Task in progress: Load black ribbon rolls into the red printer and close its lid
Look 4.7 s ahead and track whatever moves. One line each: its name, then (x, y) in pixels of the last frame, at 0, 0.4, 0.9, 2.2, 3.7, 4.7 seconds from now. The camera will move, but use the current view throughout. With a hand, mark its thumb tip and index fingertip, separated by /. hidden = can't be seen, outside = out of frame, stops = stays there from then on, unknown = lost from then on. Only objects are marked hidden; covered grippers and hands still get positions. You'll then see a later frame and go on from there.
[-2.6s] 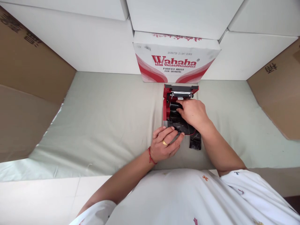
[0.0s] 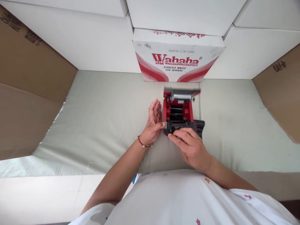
black ribbon roll: (177, 114) (176, 116) (176, 113) hidden (214, 132) (214, 132)
black ribbon roll: (200, 128) (200, 128) (200, 128) (206, 142) (177, 118) (179, 127)
left hand: (167, 123)/(157, 100) (167, 124)/(163, 104) (167, 124)/(163, 104) (166, 124)/(163, 105) (180, 142)/(188, 134) (181, 143)/(192, 134)
right hand: (179, 140)/(166, 137) (184, 112)/(177, 110) (181, 111)/(179, 110) (207, 137)/(200, 134) (191, 86)/(187, 77) (189, 124)/(178, 120)

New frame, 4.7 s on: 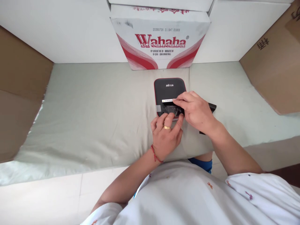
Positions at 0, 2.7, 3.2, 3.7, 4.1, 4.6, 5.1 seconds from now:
left hand: (176, 126)/(185, 114) (170, 127)/(178, 119) (172, 127)/(178, 123) (169, 124)/(178, 118) (171, 124)/(180, 119) (157, 115)/(158, 104) (161, 105)/(150, 81)

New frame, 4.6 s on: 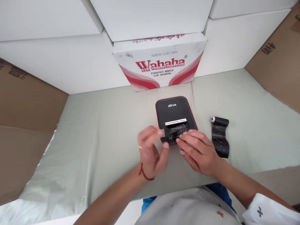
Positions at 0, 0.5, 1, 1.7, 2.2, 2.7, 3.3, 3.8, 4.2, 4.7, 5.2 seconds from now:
red printer with black lid: (176, 119) (176, 119) (175, 119) (174, 117) (176, 116) (175, 117) (174, 113) (174, 114) (174, 114) (174, 115) (173, 118)
black ribbon roll: (219, 132) (219, 132) (219, 132) (219, 132) (219, 132) (219, 131) (183, 127) (175, 126) (173, 123) (174, 119) (173, 132)
black ribbon roll: (176, 133) (177, 132) (175, 119) (171, 119) (204, 129) (201, 143) stops
left hand: (162, 140)/(162, 130) (165, 129)/(153, 103) (164, 128)/(153, 103) (164, 130)/(156, 105) (163, 128)/(156, 104) (162, 126)/(156, 104) (162, 126)/(156, 104) (161, 128)/(156, 107) (175, 146)/(182, 140) (174, 141)/(180, 140) (173, 141)/(180, 142)
right hand: (183, 150)/(176, 141) (186, 150)/(173, 143) (191, 146)/(179, 139) (178, 114)/(175, 116) (202, 121)/(200, 121) (220, 123)/(215, 121) (184, 119)/(181, 116) (176, 115)/(175, 115) (173, 115)/(170, 115) (178, 97)/(171, 89) (185, 121)/(187, 130)

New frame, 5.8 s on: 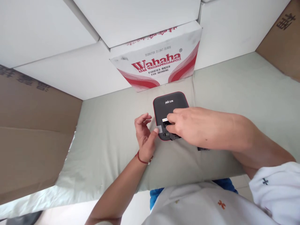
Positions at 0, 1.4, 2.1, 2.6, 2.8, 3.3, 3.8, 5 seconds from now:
black ribbon roll: (171, 133) (168, 121) (226, 115) (223, 128) (224, 127) (227, 107) stops
black ribbon roll: (203, 149) (203, 149) (203, 149) (203, 149) (203, 149) (202, 131) (190, 127) (171, 115)
left hand: (157, 130)/(148, 115) (160, 129)/(154, 105) (160, 128)/(155, 105) (160, 128)/(155, 106) stops
right hand: (180, 128)/(180, 136) (170, 109)/(171, 113) (223, 108)/(224, 103) (220, 105)/(215, 105) (219, 107)/(214, 107) (199, 120)/(196, 113) (193, 113)/(191, 108) (177, 110)/(174, 112)

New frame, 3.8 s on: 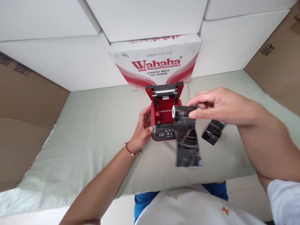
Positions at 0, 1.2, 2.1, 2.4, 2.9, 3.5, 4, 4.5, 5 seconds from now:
black ribbon roll: (186, 128) (168, 119) (167, 118) (167, 118) (169, 131) (167, 127) (167, 131) (167, 118) (166, 119)
left hand: (153, 128)/(151, 106) (152, 128)/(151, 108) (152, 130)/(149, 115) (169, 144)/(180, 132) (169, 145)/(178, 139) (153, 141)/(155, 130) (151, 127)/(147, 103) (156, 126)/(149, 103) (156, 127)/(151, 104)
right hand: (188, 116)/(187, 112) (172, 113)/(169, 114) (172, 110)/(170, 116) (174, 92)/(167, 79) (184, 125)/(178, 129) (184, 121)/(171, 130) (183, 144)/(177, 146) (182, 135)/(170, 137) (170, 111)/(170, 116)

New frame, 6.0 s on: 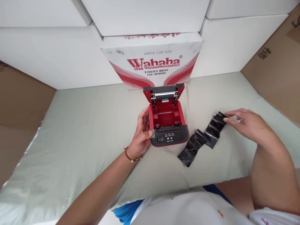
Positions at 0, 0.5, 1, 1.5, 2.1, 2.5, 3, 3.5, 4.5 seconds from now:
black ribbon roll: (217, 126) (217, 126) (187, 124) (167, 123) (167, 123) (168, 132) (166, 135) (163, 130) (168, 133)
left hand: (154, 131)/(150, 108) (153, 130)/(151, 107) (153, 131)/(151, 109) (162, 155)/(165, 141) (165, 146)/(172, 147) (164, 147)/(172, 149) (164, 146)/(170, 149) (147, 142)/(155, 136) (146, 135)/(155, 134)
right hand: (225, 117)/(224, 115) (220, 120)/(218, 119) (190, 122)/(186, 115) (170, 114)/(166, 110) (174, 97)/(165, 88) (182, 114)/(172, 117) (179, 129)/(178, 134) (173, 153)/(171, 154) (176, 162)/(173, 162)

